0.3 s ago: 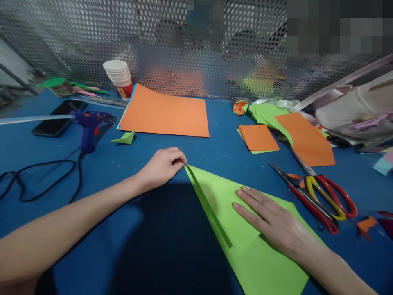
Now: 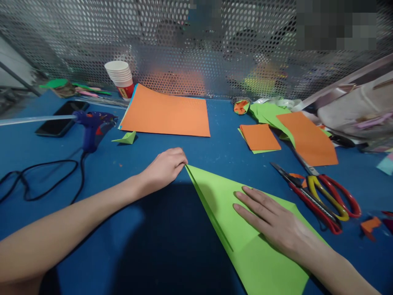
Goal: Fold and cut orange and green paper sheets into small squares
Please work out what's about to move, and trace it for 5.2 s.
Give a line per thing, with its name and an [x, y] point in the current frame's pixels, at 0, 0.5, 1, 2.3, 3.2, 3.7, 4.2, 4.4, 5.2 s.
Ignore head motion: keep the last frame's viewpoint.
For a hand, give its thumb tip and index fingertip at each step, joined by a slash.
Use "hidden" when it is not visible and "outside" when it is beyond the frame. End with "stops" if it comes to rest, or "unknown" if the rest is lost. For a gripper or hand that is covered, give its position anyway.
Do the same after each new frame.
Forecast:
right hand: [264, 213]/[233, 205] [259, 216]/[230, 210] [258, 216]/[230, 211] [239, 233]/[221, 221] [245, 233]/[221, 221] [244, 234]/[221, 221] [245, 234]/[221, 222] [245, 233]/[221, 222] [241, 236]/[221, 222]

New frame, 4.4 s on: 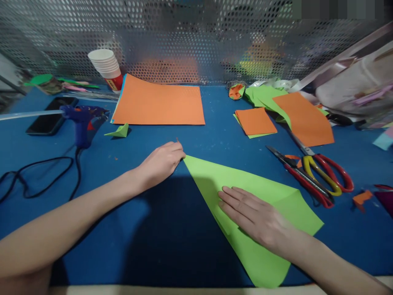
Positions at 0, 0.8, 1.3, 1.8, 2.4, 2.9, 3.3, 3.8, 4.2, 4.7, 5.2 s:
left hand: [181, 155]/[183, 162] [183, 154]/[184, 160] [189, 165]/[183, 160] [194, 178]/[184, 161] [194, 179]/[184, 161] [194, 179]/[185, 162] [195, 177]/[186, 163] [229, 207]/[232, 196] [230, 211]/[227, 174] [202, 169]/[198, 143] [230, 224]/[226, 203]
right hand: [240, 214]/[218, 205] [236, 216]/[218, 205] [235, 218]/[218, 207] [234, 218]/[221, 211] [240, 227]/[227, 221] [244, 231]/[230, 227] [244, 240]/[237, 235] [245, 243]/[232, 235] [246, 245]/[232, 237] [248, 245]/[233, 237] [260, 234]/[237, 223]

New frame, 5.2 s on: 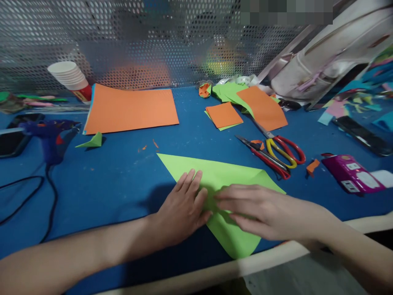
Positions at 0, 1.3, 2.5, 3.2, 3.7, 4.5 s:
large green paper sheet: [222, 193] [221, 195] [225, 194] [223, 193] [226, 186] [207, 186]
left hand: [209, 211]/[204, 193] [207, 209]/[203, 194] [177, 186]/[165, 150] [197, 199]/[194, 170] [197, 171]/[195, 166] [173, 180]/[169, 175]
right hand: [226, 211]/[210, 207] [226, 199]/[228, 158] [208, 217]/[202, 177] [234, 247]/[217, 205] [264, 215]/[246, 190] [217, 167]/[213, 157]

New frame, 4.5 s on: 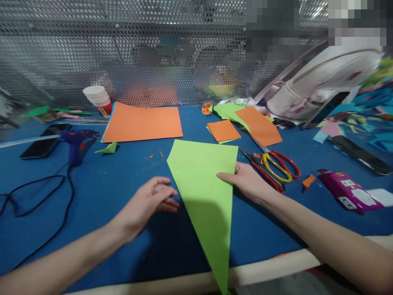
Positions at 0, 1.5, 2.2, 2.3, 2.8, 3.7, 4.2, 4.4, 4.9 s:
large green paper sheet: [206, 193] [208, 198] [208, 199] [208, 199] [207, 189] [202, 184] [200, 188] [200, 188] [199, 194]
left hand: [175, 184]/[172, 180] [165, 161]/[165, 166] [165, 163]/[165, 168] [165, 163]/[165, 168] [164, 166]/[173, 157] [170, 162]/[171, 160] [180, 182]/[181, 180] [186, 192]/[183, 182] [184, 191]/[181, 182]
right hand: [215, 175]/[212, 166] [222, 173]/[218, 175] [225, 178]/[214, 178] [227, 178]/[215, 178] [223, 172]/[217, 173] [213, 157]/[211, 140] [207, 160]/[205, 160] [205, 161]/[205, 164] [206, 174]/[197, 175]

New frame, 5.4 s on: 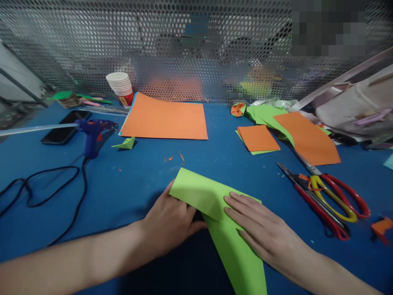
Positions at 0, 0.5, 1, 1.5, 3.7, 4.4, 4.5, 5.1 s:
large green paper sheet: [228, 220] [226, 220] [234, 226] [234, 226] [232, 222] stops
left hand: [205, 223]/[200, 201] [183, 179]/[193, 172] [198, 200]/[204, 184] [197, 203]/[204, 186] unknown
right hand: [243, 224]/[222, 212] [239, 225]/[220, 211] [262, 215]/[248, 196] [271, 216]/[247, 200] [267, 209]/[250, 202] [272, 216]/[252, 204] [271, 214]/[250, 203] [224, 229]/[229, 186]

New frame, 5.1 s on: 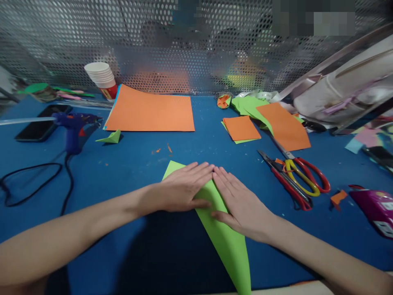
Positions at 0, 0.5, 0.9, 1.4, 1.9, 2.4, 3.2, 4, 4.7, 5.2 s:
large green paper sheet: [215, 206] [216, 206] [216, 209] [216, 199] [213, 194] [213, 180] [204, 181] [194, 185] [189, 194] [187, 194]
left hand: [208, 205]/[212, 175] [179, 185]/[174, 160] [203, 198]/[203, 172] [168, 170]/[170, 149] [222, 266]/[216, 243] [218, 236]/[199, 221] [171, 227]/[191, 218] [155, 181]/[164, 186] [202, 196]/[198, 171] [219, 214]/[221, 208]
right hand: [209, 212]/[212, 172] [236, 223]/[237, 184] [206, 209]/[204, 176] [235, 208]/[229, 186] [232, 196]/[227, 189] [243, 165]/[246, 166] [248, 178]/[243, 160] [237, 164]/[228, 144] [293, 183]/[286, 178] [303, 194]/[296, 179]

